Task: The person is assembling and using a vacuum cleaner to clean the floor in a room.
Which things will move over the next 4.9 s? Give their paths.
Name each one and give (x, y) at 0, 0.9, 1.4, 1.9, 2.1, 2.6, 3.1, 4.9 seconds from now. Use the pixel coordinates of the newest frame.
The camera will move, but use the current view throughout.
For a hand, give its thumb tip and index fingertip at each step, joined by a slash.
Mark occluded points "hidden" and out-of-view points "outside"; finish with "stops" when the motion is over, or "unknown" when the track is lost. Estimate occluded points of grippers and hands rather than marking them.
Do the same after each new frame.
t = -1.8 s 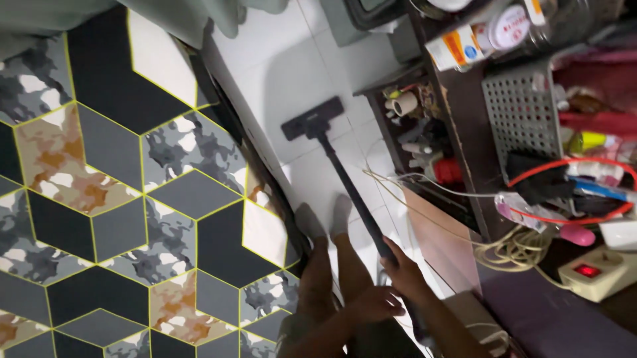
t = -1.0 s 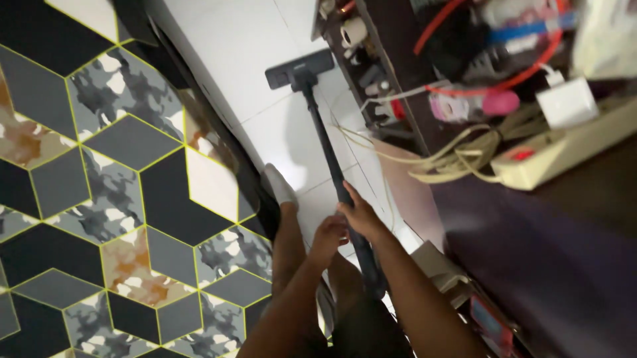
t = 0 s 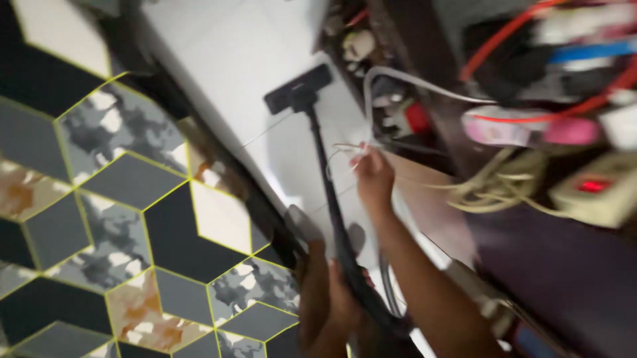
black vacuum wand with floor head and hose: (329, 194) (334, 195) (339, 203) (357, 223) (371, 239) (346, 235) (356, 246) hidden
long pale yellow extension cord: (418, 185) (418, 185) (418, 185) (418, 185) (418, 185) (418, 185) (418, 185) (362, 282)
white cable: (403, 78) (443, 101) (484, 125) stops
left hand: (330, 265)/(357, 264) (330, 258)/(353, 261) (344, 256)/(361, 269) (355, 268)/(371, 279) (370, 281)/(386, 293) (329, 279)/(348, 288) (336, 299)/(349, 303) unknown

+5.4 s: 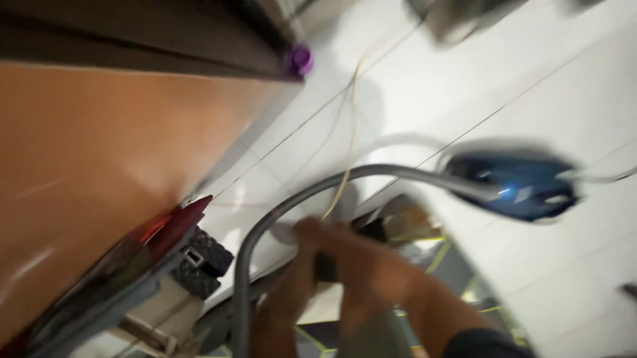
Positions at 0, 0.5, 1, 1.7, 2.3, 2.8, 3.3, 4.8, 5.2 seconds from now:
black vacuum wand with floor head and hose: hidden outside outside outside hidden hidden hidden (114, 352) (202, 305)
long pale yellow extension cord: (341, 189) (284, 317) outside hidden (106, 214) hidden hidden (124, 216) (124, 216)
right hand: (303, 229)/(300, 224) (230, 350)/(237, 341) outside unknown

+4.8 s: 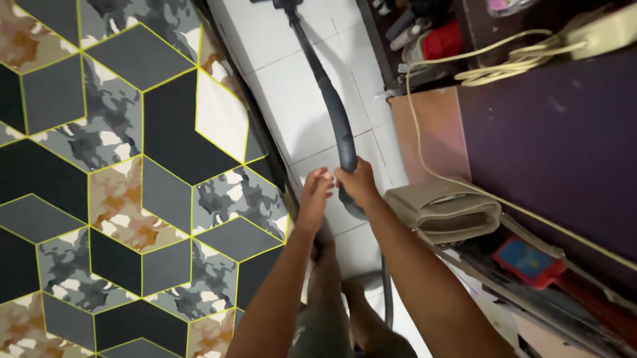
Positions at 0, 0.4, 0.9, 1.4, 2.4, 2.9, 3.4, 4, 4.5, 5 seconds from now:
black vacuum wand with floor head and hose: (327, 92) (336, 187) (348, 121) (368, 154) (353, 137) (323, 117) (296, 42) (302, 119) (259, 16) (264, 35)
left hand: (329, 178)/(328, 171) (330, 238)/(334, 244) (329, 202)/(335, 205) (396, 251)/(387, 236) (383, 228)/(372, 208) (359, 205)/(348, 187) (322, 160)/(323, 155) (342, 199)/(355, 199) (302, 99)/(316, 106) (307, 128)/(311, 124)
right hand: (338, 173)/(342, 172) (358, 289)/(364, 281) (361, 210)/(370, 207) (376, 265)/(391, 256) (364, 237)/(365, 232) (343, 214)/(346, 199) (307, 96)/(314, 57) (321, 155)/(323, 135) (279, 44)/(274, 23) (284, 92)/(279, 69)

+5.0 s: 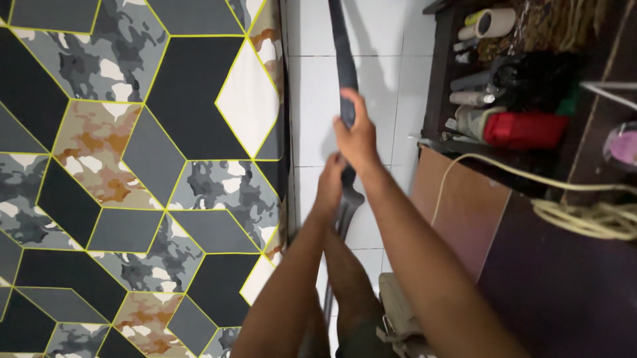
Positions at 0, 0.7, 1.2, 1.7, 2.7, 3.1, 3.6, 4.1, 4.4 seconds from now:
black vacuum wand with floor head and hose: (341, 45) (343, 250) (343, 214) (357, 295) (372, 312) (377, 300) outside outside outside
left hand: (342, 160)/(345, 154) outside (357, 308)/(351, 287) outside outside outside outside outside outside
right hand: (336, 118)/(343, 93) (345, 348)/(350, 325) (337, 278)/(350, 256) outside outside outside outside outside outside

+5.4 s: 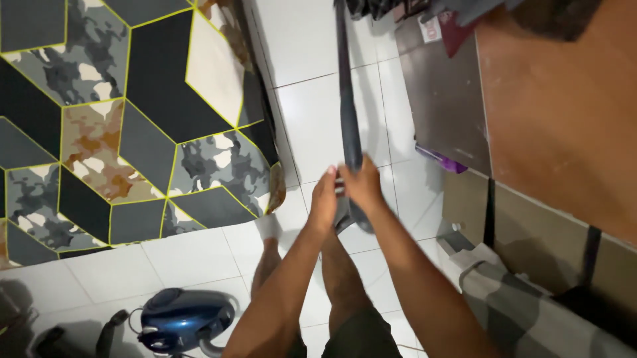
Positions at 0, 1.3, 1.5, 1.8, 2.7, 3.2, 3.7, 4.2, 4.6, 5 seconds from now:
black vacuum wand with floor head and hose: (346, 94) (316, 179) (320, 215) (316, 110) (371, 189) (377, 205) (369, 227) (372, 202) (373, 113) (369, 90)
left hand: (328, 173)/(343, 178) (310, 250)/(317, 255) (311, 275)/(300, 251) (327, 206)/(307, 170) (371, 264)/(358, 249) (379, 285)/(364, 255) (367, 304)/(354, 271) (352, 296)/(342, 267) (310, 240)/(311, 227) (298, 237)/(297, 226)
right hand: (341, 170)/(347, 168) (314, 278)/(327, 279) (311, 317)/(324, 322) (311, 210)/(321, 207) (356, 279)/(361, 277) (365, 299)/(370, 300) (349, 318)/(357, 317) (363, 291)/(375, 286) (366, 160)/(379, 163) (359, 123)/(370, 127)

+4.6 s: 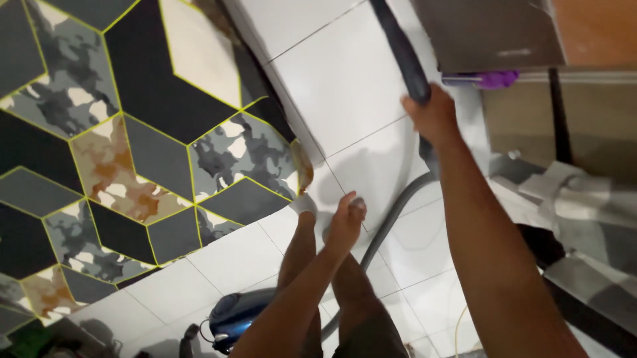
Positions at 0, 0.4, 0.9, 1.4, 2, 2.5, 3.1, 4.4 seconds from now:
black vacuum wand with floor head and hose: (396, 40) (385, 10) (419, 190) (355, 116) (327, 141) (344, 182) (272, 44) (395, 271)
left hand: (359, 208)/(356, 195) (345, 208)/(341, 197) (364, 236)/(364, 230) (345, 213)/(348, 212) (329, 213)/(334, 211) (334, 214)/(341, 217) (282, 143)/(300, 146) (352, 288)/(355, 282)
right hand: (401, 99)/(416, 99) (383, 55)/(397, 57) (432, 298)/(442, 292) (373, 219)/(383, 213) (362, 242)/(371, 233) (372, 282)/(383, 276) (305, 138)/(312, 137) outside

